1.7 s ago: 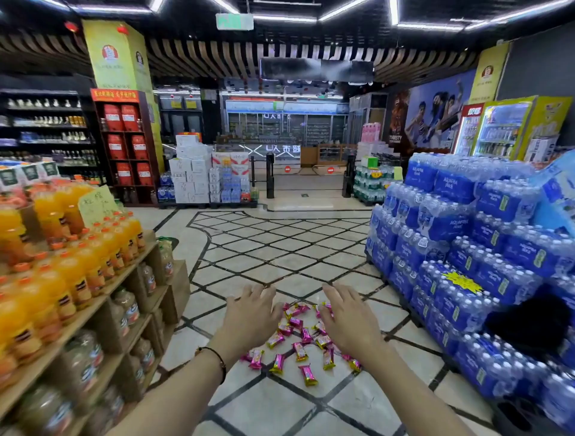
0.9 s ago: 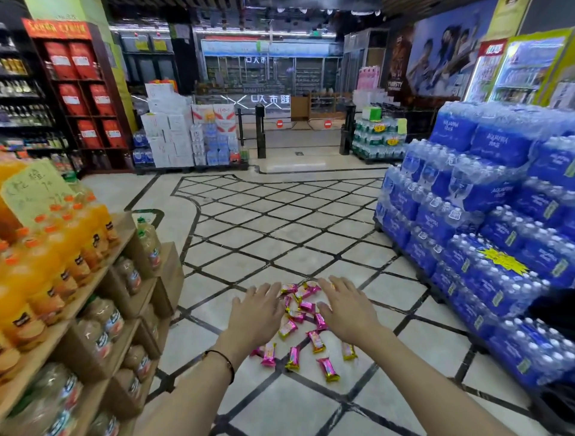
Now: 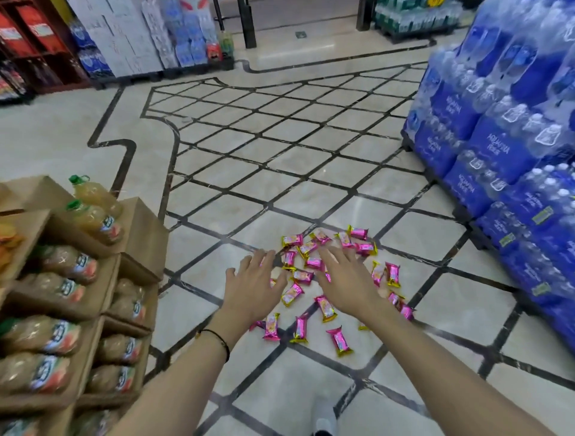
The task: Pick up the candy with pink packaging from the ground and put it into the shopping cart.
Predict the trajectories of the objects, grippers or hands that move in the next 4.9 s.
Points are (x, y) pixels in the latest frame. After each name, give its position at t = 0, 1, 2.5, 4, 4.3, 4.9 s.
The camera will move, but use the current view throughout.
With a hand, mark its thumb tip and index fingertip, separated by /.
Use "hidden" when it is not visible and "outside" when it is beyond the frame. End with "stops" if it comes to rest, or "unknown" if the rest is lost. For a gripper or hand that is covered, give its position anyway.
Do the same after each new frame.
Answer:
pink and gold candy packet: (271, 327) (271, 327) (267, 304) (283, 140) (358, 137) outside
pink and gold candy packet: (300, 329) (300, 329) (300, 304) (401, 148) (498, 176) hidden
left hand: (284, 271)/(273, 250) (277, 324)/(274, 313) (269, 305)/(268, 290) (289, 146)/(282, 105) (363, 146)/(364, 99) outside
right hand: (318, 271)/(320, 248) (306, 330)/(307, 315) (300, 308)/(302, 294) (393, 161)/(409, 121) (479, 197)/(525, 145) unknown

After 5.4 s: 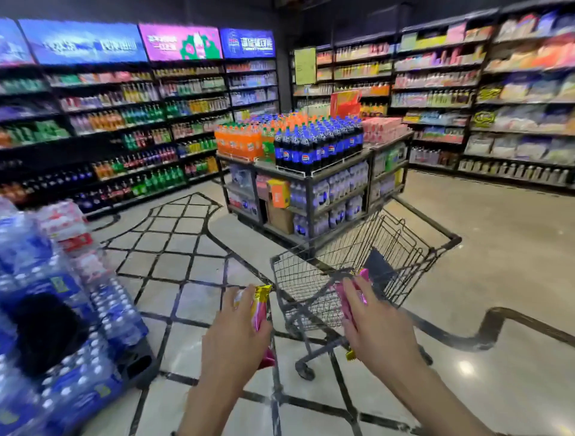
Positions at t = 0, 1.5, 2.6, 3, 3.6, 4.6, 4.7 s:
pink and gold candy packet: (260, 315) (328, 229) (329, 284) (329, 287) (329, 287) hidden hidden
pink and gold candy packet: (350, 304) (350, 231) (347, 282) (348, 283) (348, 283) hidden hidden
left hand: (267, 314)/(253, 281) (331, 224)/(325, 214) (333, 278)/(325, 272) (331, 274)/(325, 269) (324, 231)/(317, 227) (283, 298)/(263, 298) (281, 330)/(257, 335)
right hand: (346, 316)/(347, 278) (346, 226)/(347, 216) (344, 281)/(343, 269) (346, 269)/(349, 261) (341, 227)/(340, 223) (288, 271)/(271, 266) (278, 292)/(258, 287)

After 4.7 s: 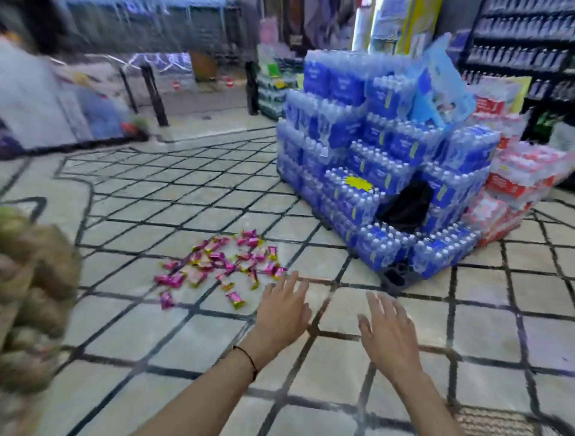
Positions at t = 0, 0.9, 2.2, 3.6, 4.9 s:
pink and gold candy packet: (166, 299) (166, 299) (166, 299) (163, 299) (127, 194)
pink and gold candy packet: (198, 278) (198, 278) (198, 278) (195, 280) (156, 189)
left hand: (306, 305)/(305, 280) (138, 244)/(133, 237) (141, 213)/(140, 213) (168, 298)/(165, 291) (130, 192)/(125, 184)
right hand: (362, 316)/(370, 293) (180, 232)/(185, 219) (171, 210)/(175, 205) (199, 284)/(192, 280) (152, 194)/(162, 186)

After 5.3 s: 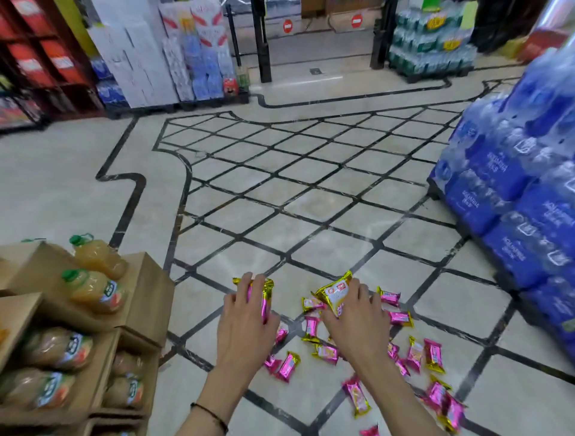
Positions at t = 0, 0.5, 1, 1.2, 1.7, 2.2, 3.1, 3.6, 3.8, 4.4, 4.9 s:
pink and gold candy packet: (261, 298) (309, 309) (470, 421) outside hidden hidden hidden hidden hidden hidden hidden
pink and gold candy packet: (338, 296) (403, 332) outside hidden hidden hidden hidden hidden hidden hidden hidden
left hand: (271, 316)/(265, 280) (315, 330)/(318, 286) outside/(497, 407) outside unknown
right hand: (324, 308)/(349, 289) (378, 328)/(422, 318) outside unknown

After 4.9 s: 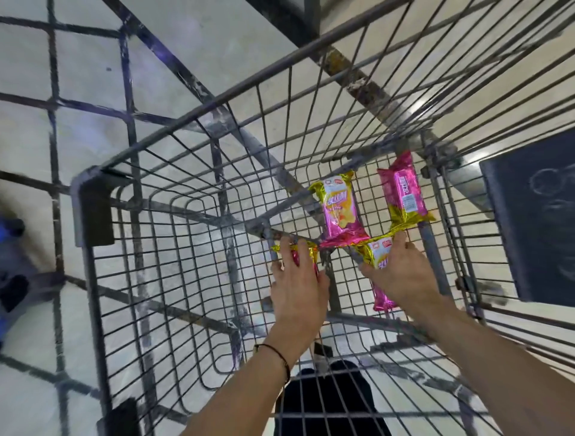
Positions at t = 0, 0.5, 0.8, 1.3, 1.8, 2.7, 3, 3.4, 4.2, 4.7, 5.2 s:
pink and gold candy packet: (299, 259) (302, 281) (302, 281) (302, 281) (302, 281) hidden hidden hidden hidden hidden hidden
pink and gold candy packet: (381, 267) (436, 363) (436, 363) (436, 363) (436, 363) hidden hidden hidden hidden hidden hidden
left hand: (321, 270)/(303, 240) (308, 280)/(300, 248) (277, 298)/(247, 206) unknown
right hand: (359, 264)/(399, 237) (411, 260)/(431, 233) (494, 279)/(501, 205) unknown

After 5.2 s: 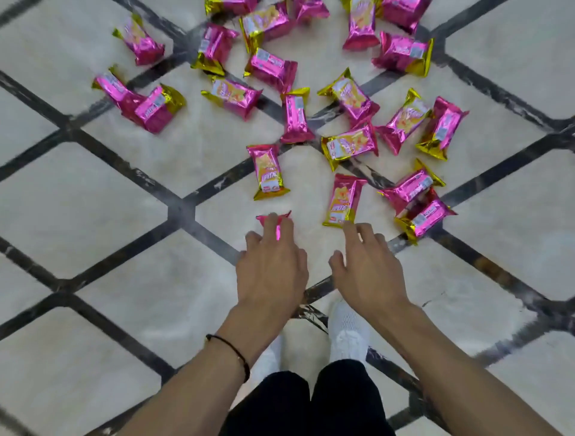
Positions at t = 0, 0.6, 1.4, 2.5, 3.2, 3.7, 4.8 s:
pink and gold candy packet: (276, 229) (276, 230) (257, 232) hidden hidden hidden hidden
pink and gold candy packet: (344, 200) (344, 199) (346, 225) hidden hidden hidden hidden
left hand: (291, 246)/(286, 219) (292, 234)/(276, 210) (272, 247)/(265, 218) unknown
right hand: (339, 256)/(343, 231) (329, 208)/(348, 180) (337, 245)/(349, 200) unknown

